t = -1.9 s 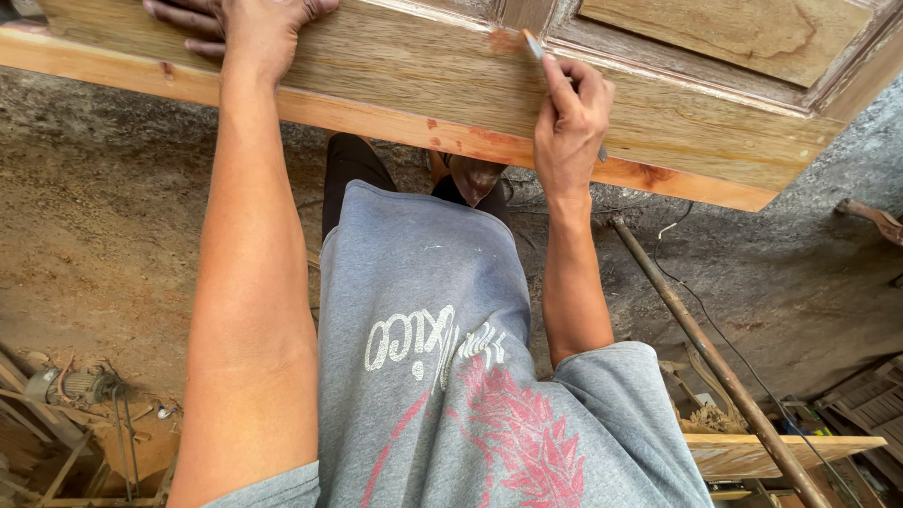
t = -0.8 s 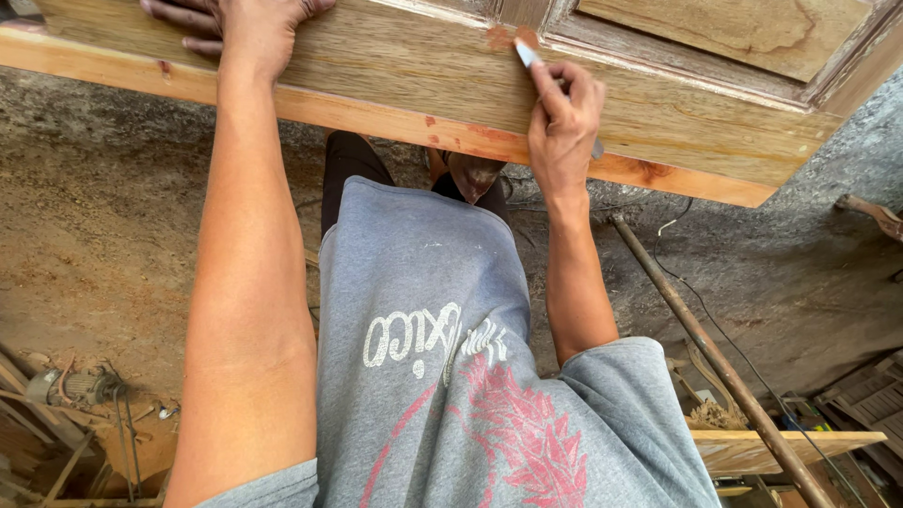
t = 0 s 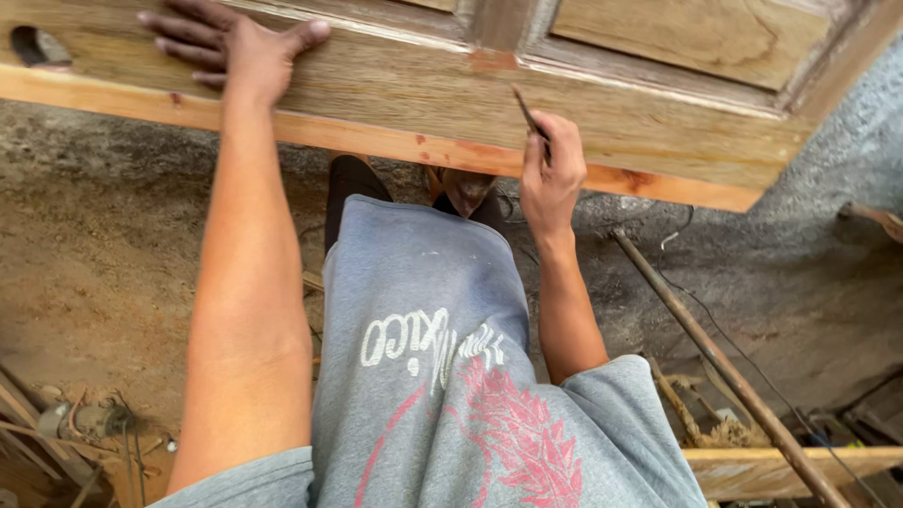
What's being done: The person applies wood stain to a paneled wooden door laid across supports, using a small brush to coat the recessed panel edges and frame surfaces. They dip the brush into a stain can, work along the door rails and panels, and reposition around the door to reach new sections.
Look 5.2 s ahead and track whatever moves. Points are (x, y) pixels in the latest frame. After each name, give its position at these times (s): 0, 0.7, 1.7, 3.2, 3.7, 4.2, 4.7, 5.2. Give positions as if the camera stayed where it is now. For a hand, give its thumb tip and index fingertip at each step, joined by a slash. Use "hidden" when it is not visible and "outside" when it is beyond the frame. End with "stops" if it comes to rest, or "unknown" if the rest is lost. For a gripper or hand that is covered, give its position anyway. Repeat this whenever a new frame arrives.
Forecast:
small metal putty knife: (535, 124) (596, 196) (588, 218) (587, 187) (571, 181) (670, 194) (657, 194) (666, 196)
left hand: (319, 33)/outside (278, 26)/outside (280, 10)/outside stops
right hand: (535, 137)/(535, 118) (585, 193)/(609, 175) (581, 231)/(594, 210) (578, 207)/(589, 185) (581, 200)/(589, 177) (660, 206)/(681, 186) stops

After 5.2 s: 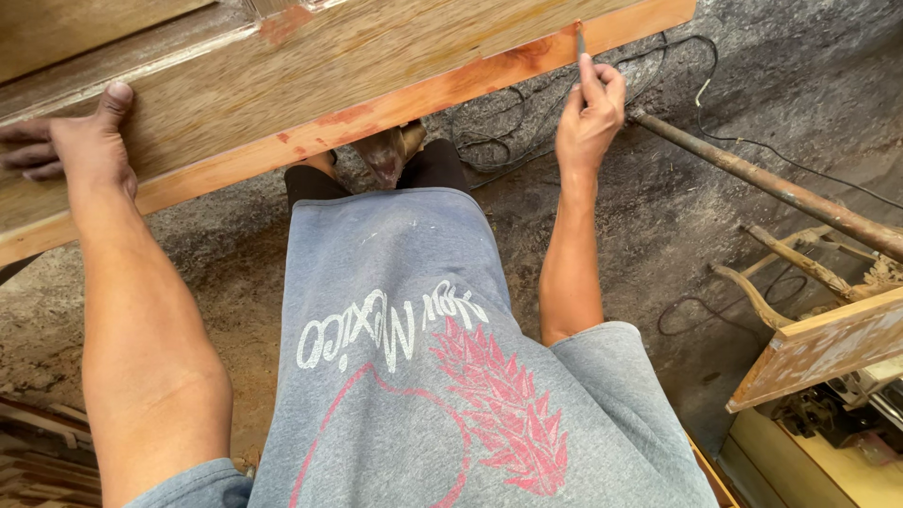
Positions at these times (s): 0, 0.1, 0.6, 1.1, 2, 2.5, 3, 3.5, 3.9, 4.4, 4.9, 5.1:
small metal putty knife: (583, 54) (565, 62) (583, 54) (591, 54) (549, 64) (576, 53) (549, 72) (558, 57) (554, 59) (538, 63) (563, 53) (523, 66)
right hand: (580, 76)/(585, 38) (574, 78)/(576, 40) (580, 77)/(583, 38) (584, 63)/(583, 25) (558, 86)/(558, 49) (572, 77)/(573, 38) (560, 93)/(559, 57) (560, 85)/(561, 47) (556, 84)/(555, 49) (545, 87)/(543, 49) (553, 83)/(552, 45) (541, 84)/(538, 46)

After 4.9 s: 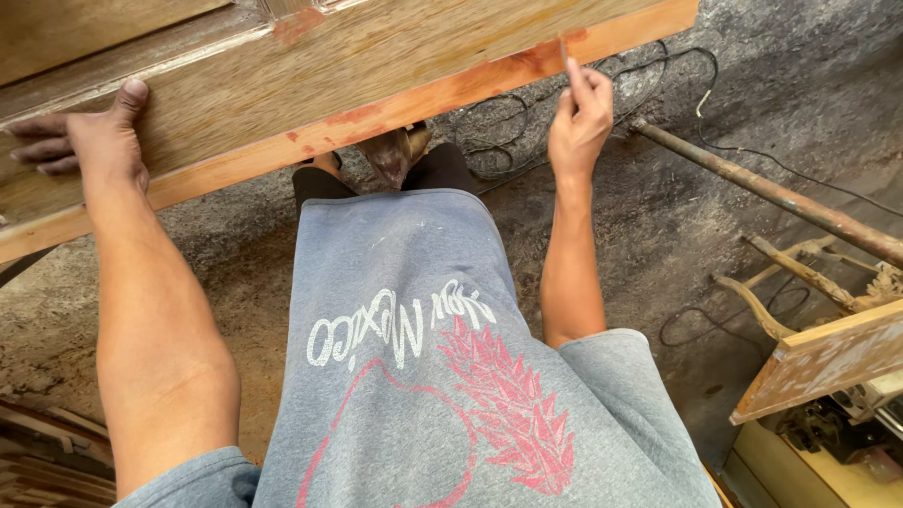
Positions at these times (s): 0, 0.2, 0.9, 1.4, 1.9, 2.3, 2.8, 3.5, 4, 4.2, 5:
small metal putty knife: (567, 58) (528, 70) (561, 76) (570, 119) (563, 102) (554, 108) (556, 106) outside outside outside outside
left hand: (140, 85)/outside (140, 83)/outside (124, 114)/(6, 127) (284, 264)/(250, 255) (277, 237)/(244, 216) (294, 292)/(271, 283) (320, 273)/(298, 262) (441, 72)/(397, 28) (424, 85)/(411, 22) (429, 82)/(415, 25) (431, 80)/(412, 23)
right hand: (557, 87)/(557, 50) (545, 87)/(543, 50) (545, 85)/(565, 51) (562, 133)/(574, 104) (568, 110)/(571, 80) (565, 111)/(565, 79) (563, 108)/(564, 76) outside outside outside outside

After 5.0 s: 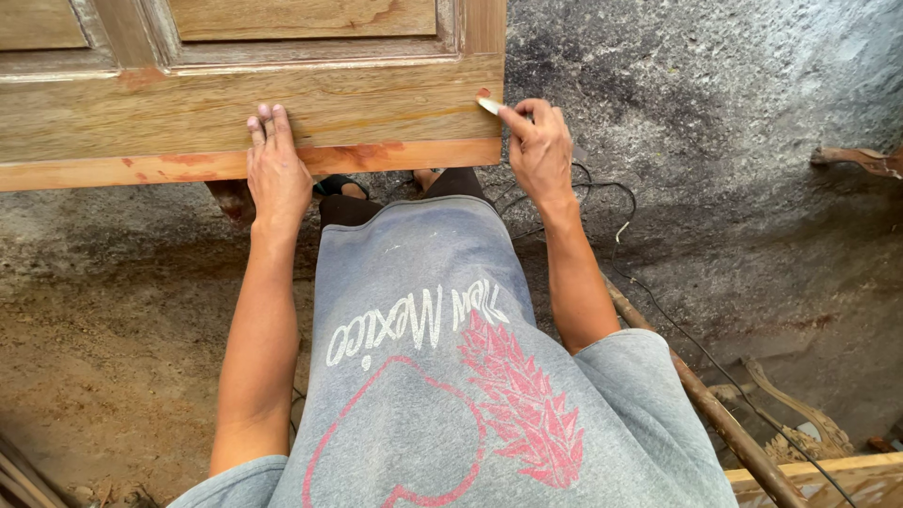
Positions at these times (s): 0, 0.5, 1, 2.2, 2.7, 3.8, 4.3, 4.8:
small metal putty knife: (508, 114) (508, 113) (518, 106) (501, 104) (517, 91) (476, 107) (314, 157) (412, 50)
left hand: (286, 148)/(272, 101) (291, 148)/(273, 101) (290, 151)/(273, 103) (293, 153)/(273, 102) (293, 153)/(273, 103) (276, 168)/(260, 139) (307, 313)/(298, 311) (233, 298)/(224, 292)
right hand: (516, 126)/(502, 106) (519, 128)/(505, 105) (524, 128)/(512, 106) (515, 112)/(500, 93) (527, 105)/(513, 84) (488, 113)/(476, 95) (333, 160)/(317, 152) (420, 53)/(401, 47)

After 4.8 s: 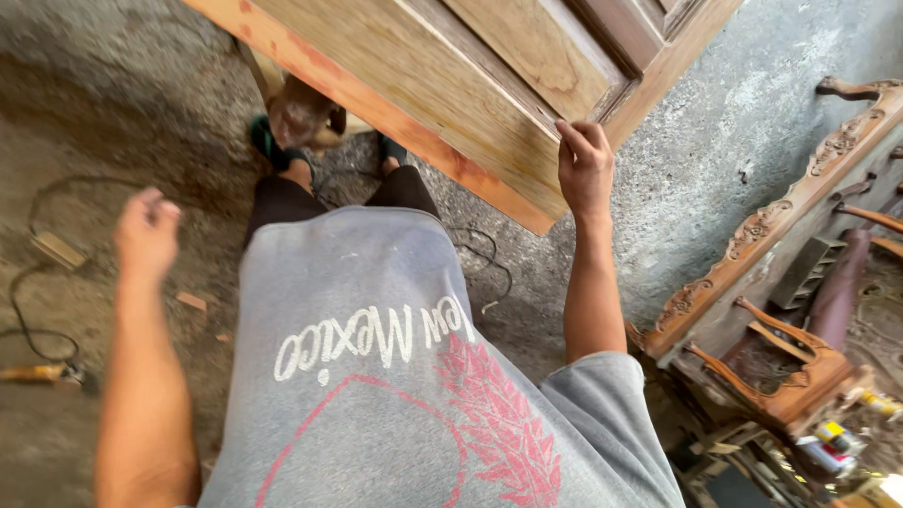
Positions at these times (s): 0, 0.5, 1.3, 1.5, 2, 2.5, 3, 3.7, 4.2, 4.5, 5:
small metal putty knife: (562, 130) (557, 121) (557, 121) (555, 125) (549, 117) (545, 123) (558, 121) (520, 87) (520, 76) (504, 83) (525, 64)
left hand: (176, 196)/(159, 182) (255, 270)/(235, 255) (265, 253)/(245, 236) (268, 261)/(248, 245) (376, 171)/(359, 127) (401, 128)/(383, 75) (451, 140)/(478, 95) stops
right hand: (564, 136)/(557, 122) (561, 135)/(552, 117) (560, 136)/(548, 116) (560, 139)/(549, 118) (558, 145)/(547, 114) (558, 144)/(547, 118) (557, 131)/(543, 111) (531, 107)/(518, 84) (521, 90)/(503, 65) (512, 93)/(493, 69) (539, 84)/(523, 53)

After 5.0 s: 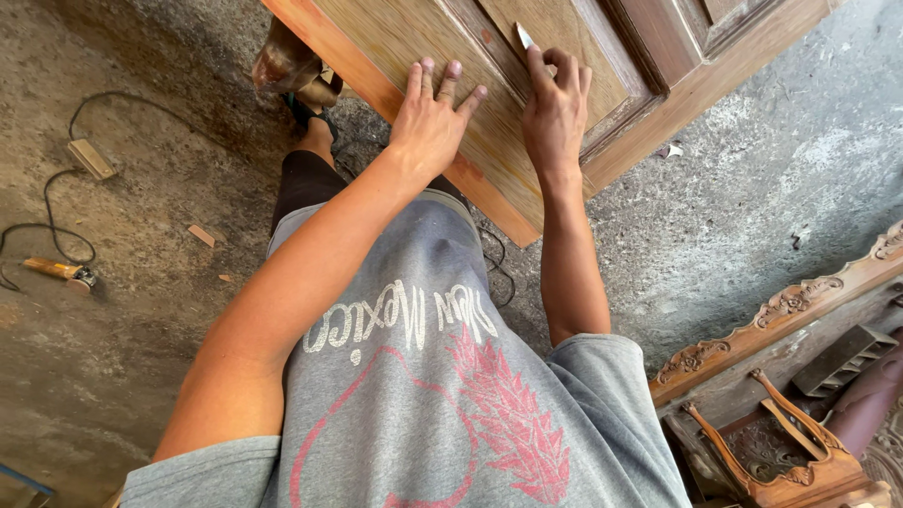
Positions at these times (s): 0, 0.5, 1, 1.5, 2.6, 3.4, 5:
small metal putty knife: (538, 54) (542, 61) (532, 56) (552, 8) (546, 107) (580, 24) (619, 40)
right hand: (550, 80)/(536, 40) (545, 94)/(534, 54) (538, 65)/(519, 34) (556, 28)/outside (545, 123)/(547, 97) (575, 12)/outside (625, 32)/(616, 15)

